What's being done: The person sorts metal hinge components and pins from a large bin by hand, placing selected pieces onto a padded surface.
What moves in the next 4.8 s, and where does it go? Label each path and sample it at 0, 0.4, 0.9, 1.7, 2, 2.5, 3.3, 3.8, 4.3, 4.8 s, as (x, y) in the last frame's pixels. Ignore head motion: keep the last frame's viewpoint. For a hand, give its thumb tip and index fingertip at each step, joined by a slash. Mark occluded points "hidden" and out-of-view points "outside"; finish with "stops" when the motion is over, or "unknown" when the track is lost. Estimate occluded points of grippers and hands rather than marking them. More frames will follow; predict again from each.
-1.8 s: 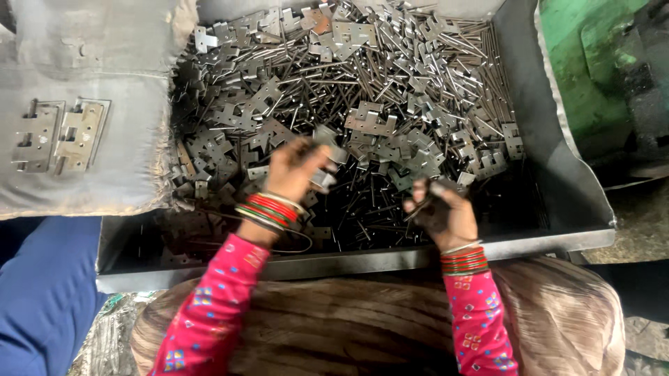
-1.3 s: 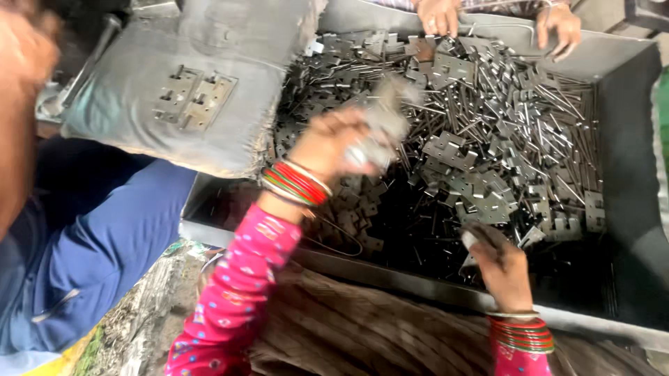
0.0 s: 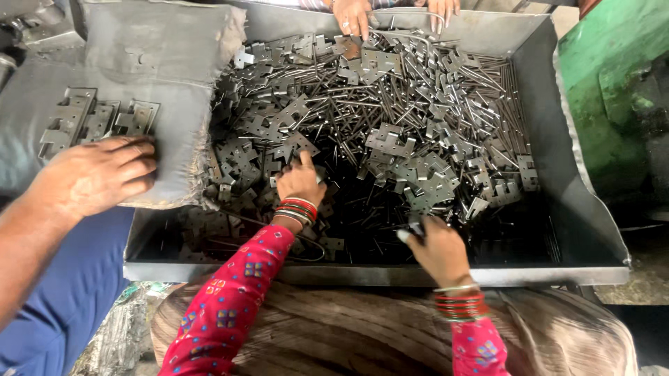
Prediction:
steel hinge leaf: hidden (344, 177) (328, 164) (222, 94) (186, 108) (129, 129) (129, 129) hidden hidden hidden
steel hinge leaf: (416, 227) (374, 229) (458, 228) (227, 88) (196, 104) (148, 127) (148, 127) hidden hidden hidden
steel hinge leaf: hidden hidden hidden hidden hidden hidden hidden (325, 182) (330, 162) (370, 178)
steel hinge leaf: hidden hidden hidden hidden hidden (471, 206) (442, 215) (372, 204) (433, 215) (374, 173)
left hand: (324, 185)/(306, 160) (334, 170)/(333, 134) (325, 152)/(334, 152) (224, 134)/(220, 121) (191, 113)/(159, 92) (306, 173)/(303, 167) (306, 188)/(309, 174) (318, 183)/(313, 167) (331, 152)/(332, 150) (361, 197)/(358, 184)
right hand: (407, 233)/(419, 229) (383, 237)/(380, 222) (465, 207)/(463, 203) (415, 202)/(427, 181) (416, 201)/(429, 190) (460, 205)/(463, 196) (462, 190)/(445, 183) (366, 207)/(379, 197) (440, 199)/(431, 194) (420, 200)/(421, 192)

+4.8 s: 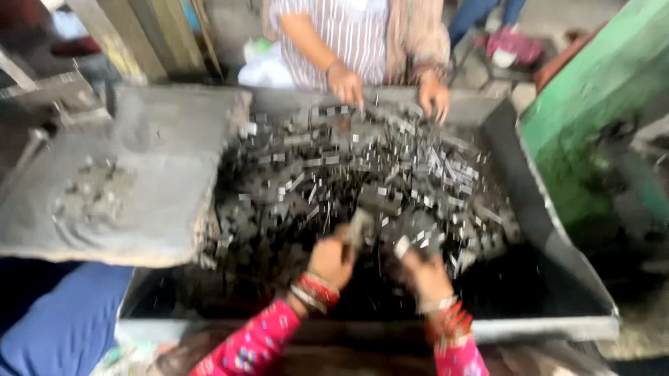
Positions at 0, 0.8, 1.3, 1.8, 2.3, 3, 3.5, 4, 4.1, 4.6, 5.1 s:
steel hinge leaf: (359, 230) (160, 150) (131, 177) hidden hidden hidden hidden hidden hidden hidden hidden
steel hinge leaf: (363, 225) (167, 146) (150, 175) hidden hidden hidden hidden hidden hidden hidden hidden
steel hinge leaf: hidden hidden hidden hidden (325, 207) (362, 219) (147, 167) (130, 182) stops
steel hinge leaf: hidden (425, 236) (462, 246) (377, 236) (414, 241) (370, 214) (151, 163) (145, 181) stops
steel hinge leaf: hidden hidden hidden hidden hidden hidden hidden (417, 217) (465, 230) (353, 246) (430, 239)
left hand: (351, 248)/(347, 235) (163, 174)/(164, 162) (333, 247)/(330, 239) (320, 251)/(320, 242) (318, 206)/(315, 199) (351, 229)/(354, 211) (145, 178)/(138, 167) (320, 234)/(312, 228) (319, 234)/(318, 226) (328, 241)/(327, 244) (294, 183)/(313, 191)
right hand: (406, 251)/(407, 243) (411, 243)/(415, 231) (493, 250)/(476, 232) (371, 247)/(375, 238) (395, 245)/(397, 234) (404, 241)/(406, 227) (388, 204)/(408, 201) (449, 205)/(446, 197) (482, 209)/(470, 207) (357, 255)/(359, 246) (427, 230)/(419, 230)

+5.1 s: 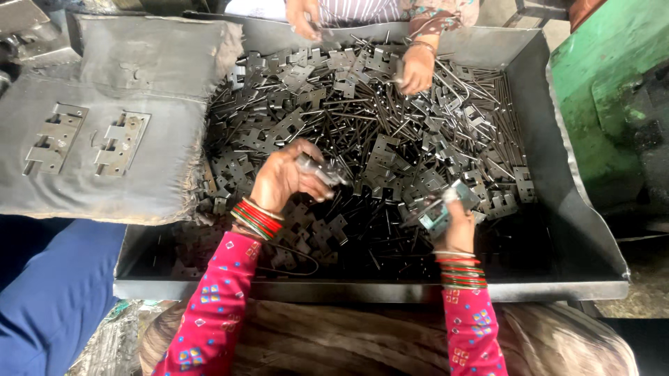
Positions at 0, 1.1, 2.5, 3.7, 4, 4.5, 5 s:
steel hinge leaf: (322, 171) (213, 101) (35, 138) (35, 138) (35, 138) hidden hidden
steel hinge leaf: (443, 208) (221, 94) (55, 137) (55, 137) (55, 137) hidden hidden
steel hinge leaf: hidden hidden (290, 144) (112, 133) stops
steel hinge leaf: hidden hidden (419, 165) (133, 132) stops
steel hinge leaf: hidden hidden hidden (367, 210) (355, 181) (107, 115) (57, 127)
steel hinge leaf: hidden hidden hidden (380, 212) (363, 175) (116, 103) (73, 122)
steel hinge leaf: hidden hidden hidden hidden hidden (411, 185) (458, 208)
left hand: (294, 146)/(316, 155) (209, 138)/(204, 115) (286, 139)/(300, 132) (373, 222)/(365, 204) (348, 198)/(350, 178) (143, 133)/(146, 120) (300, 179)/(291, 181)
right hand: (439, 197)/(431, 197) (383, 185)/(392, 176) (413, 168)/(411, 153) (388, 202)/(373, 201) (365, 197)/(371, 179) (424, 175)/(424, 172) (497, 196)/(474, 192)

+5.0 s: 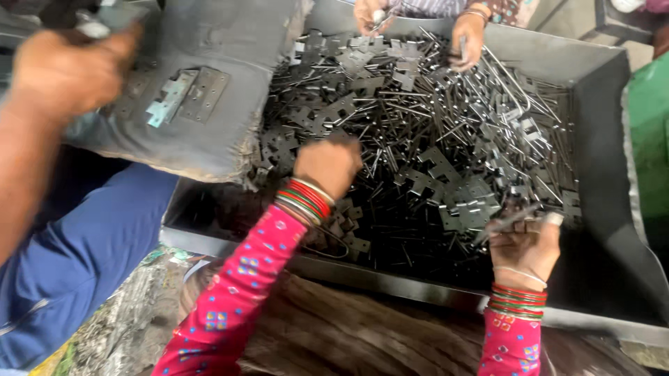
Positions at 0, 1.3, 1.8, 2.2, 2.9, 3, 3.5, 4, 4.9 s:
steel hinge leaf: hidden (396, 177) (358, 121) (312, 113) (232, 100) (232, 100) (232, 100) (232, 100) hidden
steel hinge leaf: (509, 221) (480, 237) (370, 116) (331, 111) (259, 102) (259, 102) (259, 102) (259, 102) hidden
steel hinge leaf: hidden hidden hidden hidden hidden hidden (409, 177) (426, 213) (206, 90)
steel hinge leaf: hidden hidden hidden hidden (495, 212) (440, 216) (470, 211) (443, 217) (224, 94)
left hand: (348, 167)/(339, 168) (384, 182)/(385, 173) (338, 147)/(334, 140) (287, 116)/(262, 82) (354, 207)/(354, 203) (357, 214)/(356, 204) (359, 152)/(377, 135) (414, 223)/(411, 198) (351, 190)/(344, 182)
right hand: (557, 216)/(530, 207) (490, 218)/(471, 212) (413, 208)/(420, 192) (419, 201)/(421, 195) (457, 220)/(450, 207) (416, 224)/(419, 215) (429, 217)/(430, 205) (437, 218)/(413, 213) (486, 207)/(492, 201)

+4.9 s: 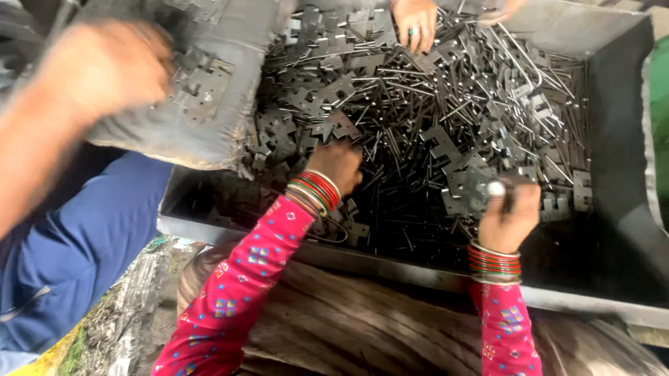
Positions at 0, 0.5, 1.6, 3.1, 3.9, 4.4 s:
steel hinge leaf: hidden hidden (362, 168) (392, 135) (177, 95) (177, 95)
steel hinge leaf: (506, 194) (485, 230) (404, 219) (402, 132) (195, 95) (195, 95)
steel hinge leaf: hidden hidden hidden (483, 196) (566, 247) (412, 241)
left hand: (351, 177)/(343, 170) (326, 181)/(321, 169) (371, 166)/(372, 160) (361, 155)/(374, 137) (336, 196)/(332, 194) (347, 189)/(339, 181)
right hand: (490, 193)/(497, 187) (527, 207)/(486, 204) (415, 230)/(414, 217) (498, 202)/(508, 199) (576, 248)/(566, 233) (411, 251)/(425, 247)

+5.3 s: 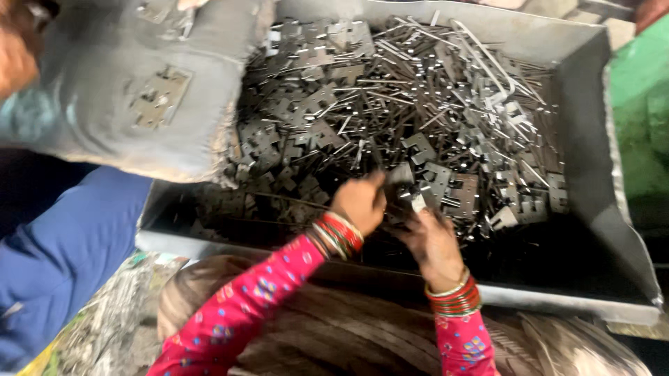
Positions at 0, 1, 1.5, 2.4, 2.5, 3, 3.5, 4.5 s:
steel hinge leaf: (378, 180) (112, 102) (112, 102) (112, 102) (112, 102) (112, 102) hidden hidden
steel hinge leaf: (401, 193) (130, 98) (130, 98) (130, 98) (130, 98) (130, 98) hidden hidden
steel hinge leaf: hidden hidden (342, 165) (355, 158) (376, 183) (204, 60) hidden hidden
steel hinge leaf: hidden (486, 222) (401, 218) (433, 230) (408, 227) (210, 52) hidden hidden
steel hinge leaf: hidden hidden hidden hidden hidden hidden (429, 198) (393, 180)
left hand: (383, 193)/(383, 174) (332, 195)/(329, 195) (339, 175)/(330, 165) (353, 149)/(360, 144) (388, 193)/(386, 179) (190, 83)/(194, 80) (243, 88)/(230, 82) (347, 171)/(345, 153)
right hand: (421, 207)/(412, 193) (506, 218)/(504, 209) (393, 216)/(411, 214) (439, 213)/(424, 203) (426, 209)/(411, 203) (411, 213)/(417, 191) (422, 204)/(425, 189) (388, 192)/(404, 187)

